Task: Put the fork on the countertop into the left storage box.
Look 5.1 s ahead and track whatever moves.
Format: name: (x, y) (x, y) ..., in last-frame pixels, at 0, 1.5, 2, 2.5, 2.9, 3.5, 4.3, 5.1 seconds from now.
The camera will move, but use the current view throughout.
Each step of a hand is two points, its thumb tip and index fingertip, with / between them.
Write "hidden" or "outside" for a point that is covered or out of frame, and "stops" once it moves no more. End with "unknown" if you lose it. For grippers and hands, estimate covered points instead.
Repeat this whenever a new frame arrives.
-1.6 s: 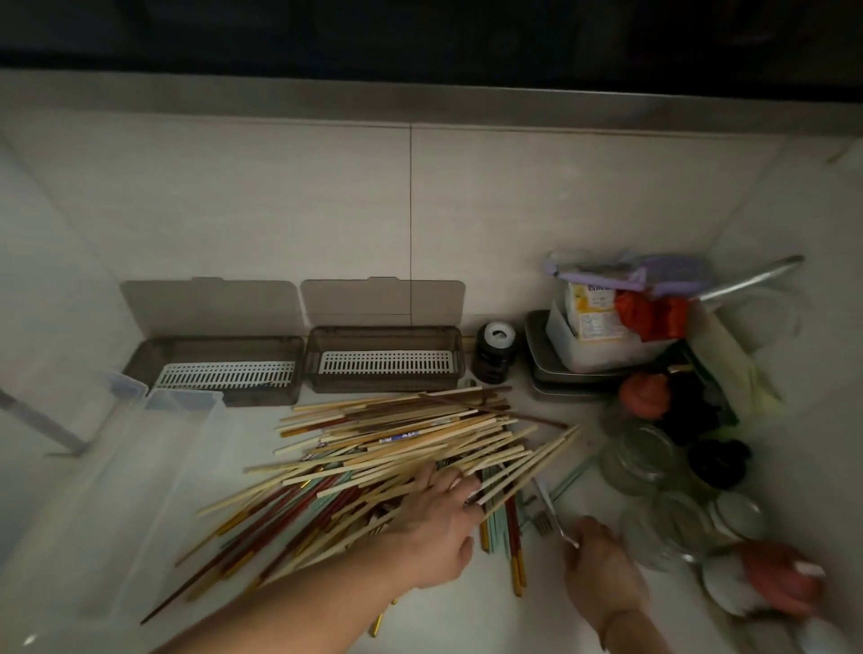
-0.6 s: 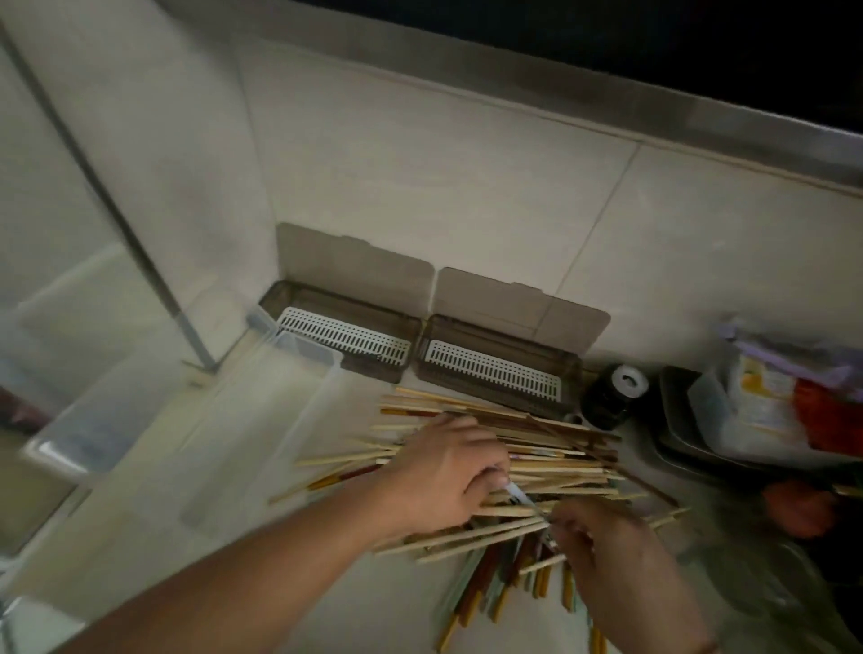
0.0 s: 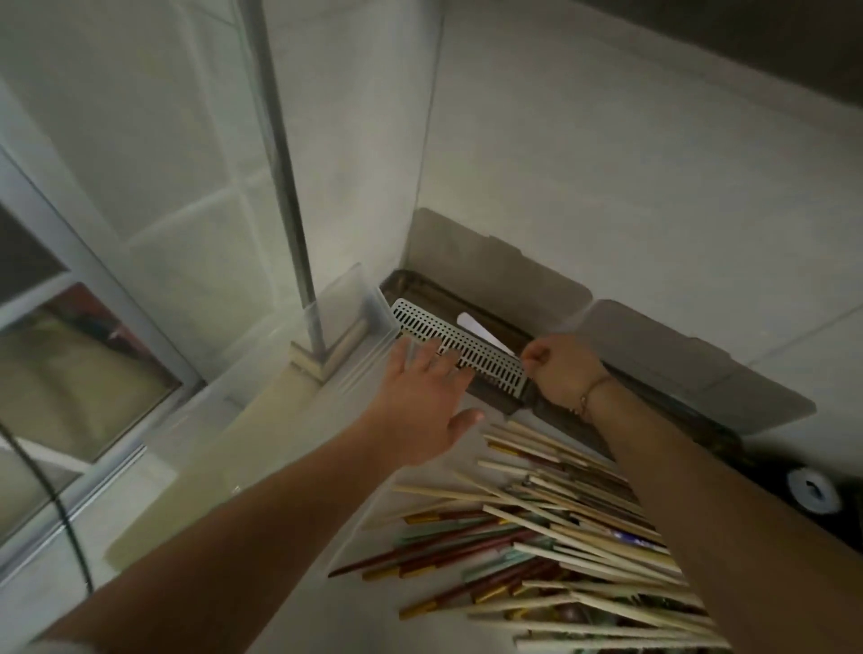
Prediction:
small fork with white handle: (494, 340) (442, 347) (442, 347) (442, 347) (442, 347) (442, 347) (442, 347) hidden
small fork with grey handle: hidden hidden hidden (552, 645) (555, 639) (537, 548) (514, 423) (447, 352)
left hand: (482, 406)/(472, 360) (563, 642)/(564, 616) (546, 653)/(561, 622) outside outside/(533, 604) (588, 587)/(552, 565) (489, 417)/(508, 415) (474, 388)/(460, 353)
right hand: (526, 361)/(520, 362) (647, 652)/(631, 638) outside outside outside (559, 609)/(551, 584) (527, 430)/(515, 421) (466, 359)/(462, 359)

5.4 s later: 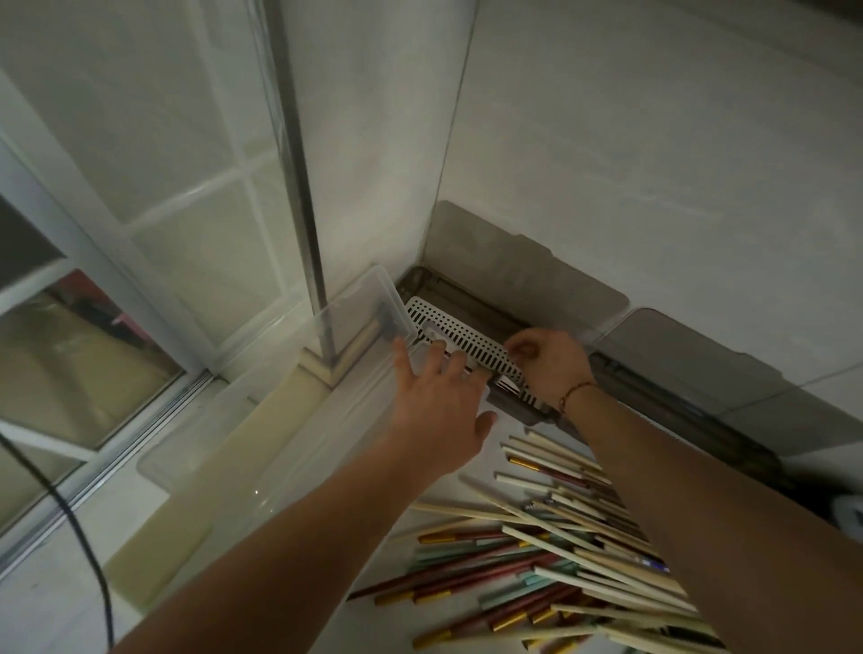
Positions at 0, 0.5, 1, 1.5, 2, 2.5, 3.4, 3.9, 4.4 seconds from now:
small fork with yellow handle: hidden hidden hidden outside outside outside (517, 353) (458, 354) (452, 351)
pile of chopsticks: (566, 553) (566, 553) (575, 543) (592, 558) stops
left hand: (499, 403)/(484, 358) (595, 618)/(600, 584) outside outside outside outside (508, 416)/(500, 374) (510, 423)/(502, 380) (564, 546)/(573, 510)
right hand: (516, 352)/(503, 350) (743, 585)/(742, 580) outside outside outside outside (573, 377)/(553, 374) (493, 360)/(483, 364) (651, 455)/(648, 450)

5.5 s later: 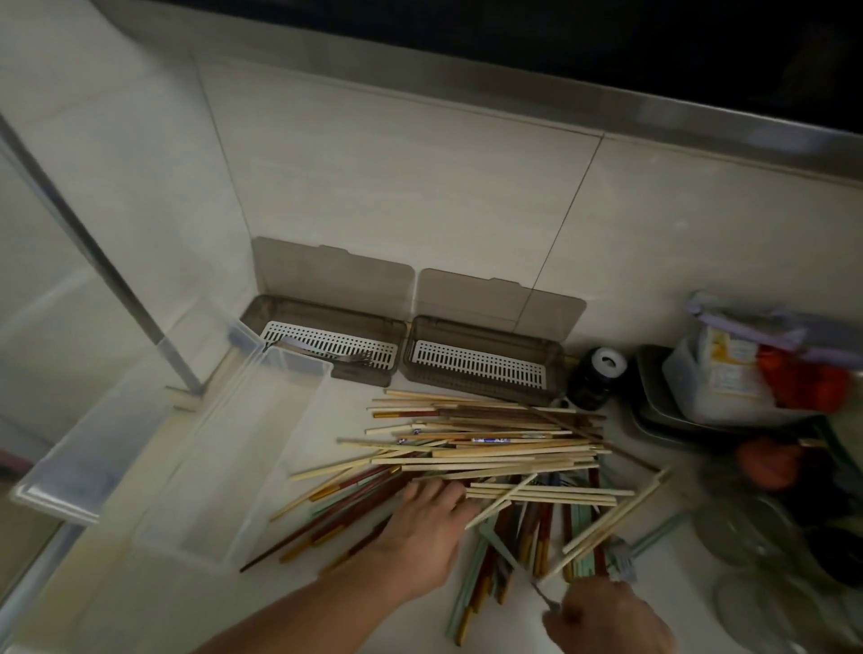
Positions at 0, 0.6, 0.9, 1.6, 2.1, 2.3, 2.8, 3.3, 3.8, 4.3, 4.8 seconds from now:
small fork with green handle: (520, 569) (452, 472) (383, 389) (346, 360) (314, 350) stops
large steel fork: hidden hidden hidden hidden hidden hidden hidden hidden (543, 508) (532, 505) (593, 509)
left hand: (463, 534)/(484, 491) (434, 449)/(420, 466) (354, 364)/(345, 361) (341, 365)/(335, 339) (384, 399)/(390, 379) (431, 489)/(438, 465) (488, 536)/(507, 487) (481, 549)/(496, 513) (495, 553)/(506, 504) (484, 547)/(481, 473) (526, 513)/(530, 484)
right hand: (532, 581)/(549, 549) (484, 513)/(477, 486) (415, 414)/(405, 419) (342, 352)/(340, 349) (405, 348)/(395, 343) (509, 411)/(501, 406) (547, 538)/(559, 512) (549, 487)/(553, 475) (542, 510)/(550, 515) (556, 513)/(561, 523) (654, 530)/(616, 522)

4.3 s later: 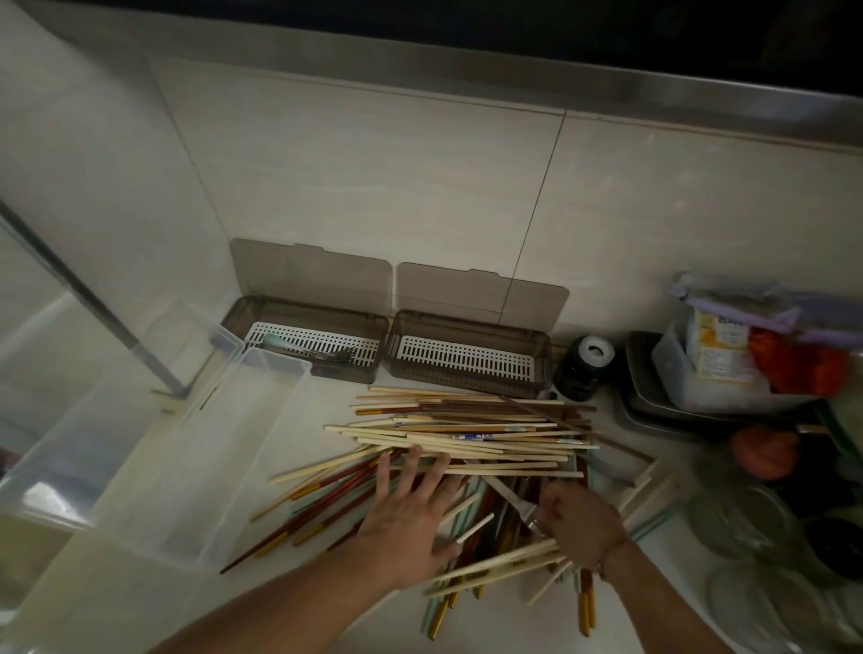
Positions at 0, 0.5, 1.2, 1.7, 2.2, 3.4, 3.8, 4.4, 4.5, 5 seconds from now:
large steel fork: (512, 500) (559, 505) (355, 378) (333, 325) (306, 341) stops
left hand: (463, 543)/(462, 468) (498, 509)/(504, 479) (335, 350)/(322, 377) (310, 352)/(288, 332) (322, 360)/(306, 336) (479, 551)/(498, 507) (488, 588)/(513, 536) (481, 582)/(482, 565) (484, 564)/(483, 538) (494, 561)/(495, 524)
right hand: (540, 507)/(543, 518) (617, 526)/(591, 516) (381, 389)/(379, 390) (379, 324)/(355, 324) (330, 339)/(315, 337) (531, 529)/(529, 507) (537, 521)/(536, 511) (539, 501)/(543, 482) (538, 493)/(541, 481) (514, 455)/(546, 457)

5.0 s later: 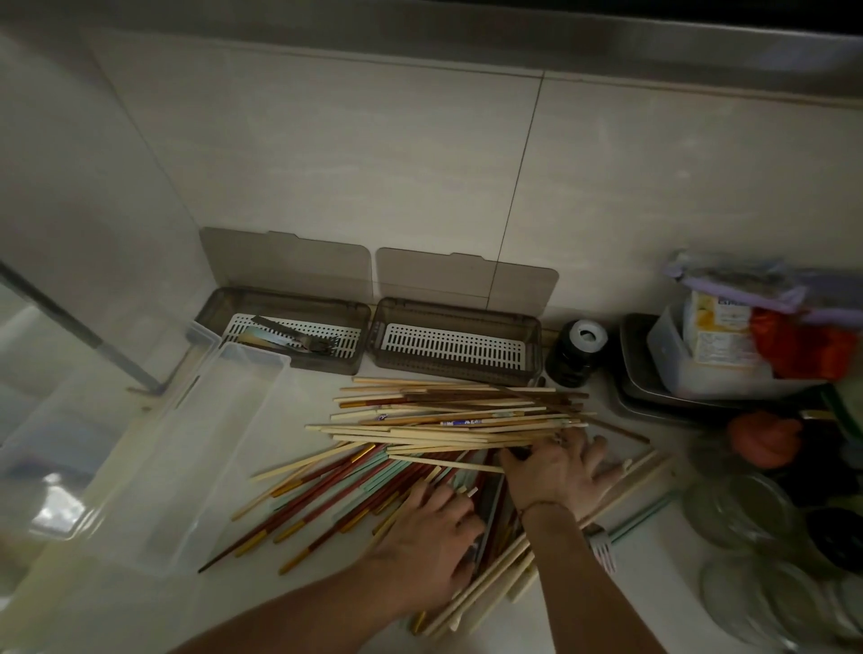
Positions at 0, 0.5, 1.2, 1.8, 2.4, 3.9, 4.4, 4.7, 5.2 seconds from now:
shiny steel fork: hidden hidden hidden hidden (488, 492) (291, 336) stops
small fork with pink handle: hidden hidden hidden hidden hidden hidden hidden (598, 533) (600, 584)
left hand: (477, 558)/(480, 519) (476, 559)/(488, 511) (467, 531)/(471, 476) (509, 536)/(533, 497) (464, 488)/(472, 479) (283, 359)/(276, 333) (450, 529)/(459, 497) (504, 610)/(541, 573) (529, 607)/(549, 537)
right hand: (501, 447)/(535, 447) (507, 450)/(538, 449) (510, 475)/(544, 452) (541, 552)/(554, 571) (506, 534)/(506, 514) (344, 333)/(311, 321) (579, 467)/(583, 483) (602, 536)/(608, 545) (615, 622)/(616, 634)

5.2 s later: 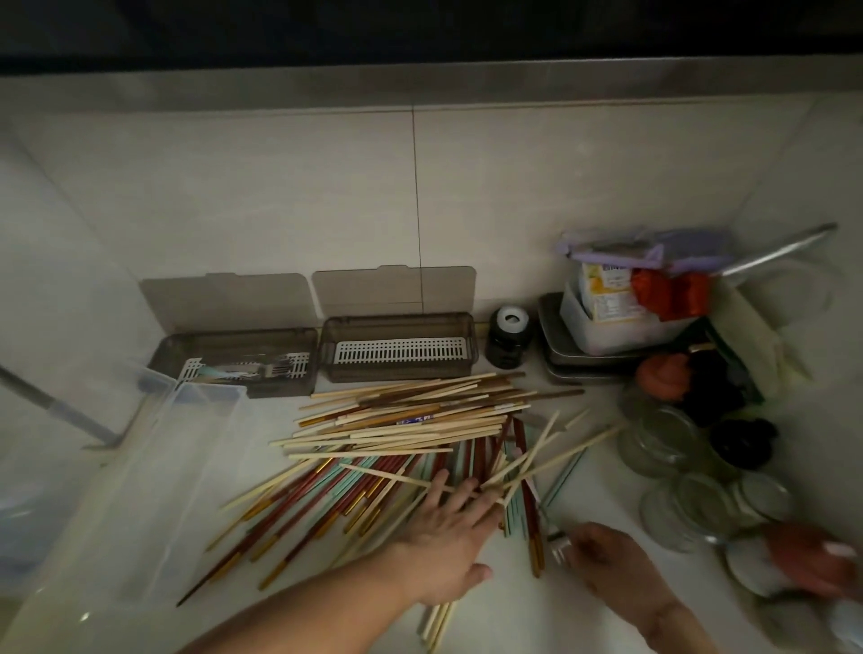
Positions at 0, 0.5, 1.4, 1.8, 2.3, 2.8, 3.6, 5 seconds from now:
small fork with pink handle: (550, 527) (571, 560) (295, 434) (256, 340) (230, 367) stops
left hand: (492, 561)/(502, 497) (519, 539)/(539, 520) (273, 428)/(281, 426) (249, 396)/(239, 366) (259, 391)/(253, 366) (318, 422)/(316, 405) (464, 547)/(471, 488) (469, 525)/(463, 469)
right hand: (569, 558)/(568, 565) (605, 588)/(608, 599) (315, 435)/(318, 432) (291, 342)/(280, 342) (274, 367)/(249, 370) (378, 354)/(369, 348) (515, 495)/(522, 477) (591, 517)/(587, 520)

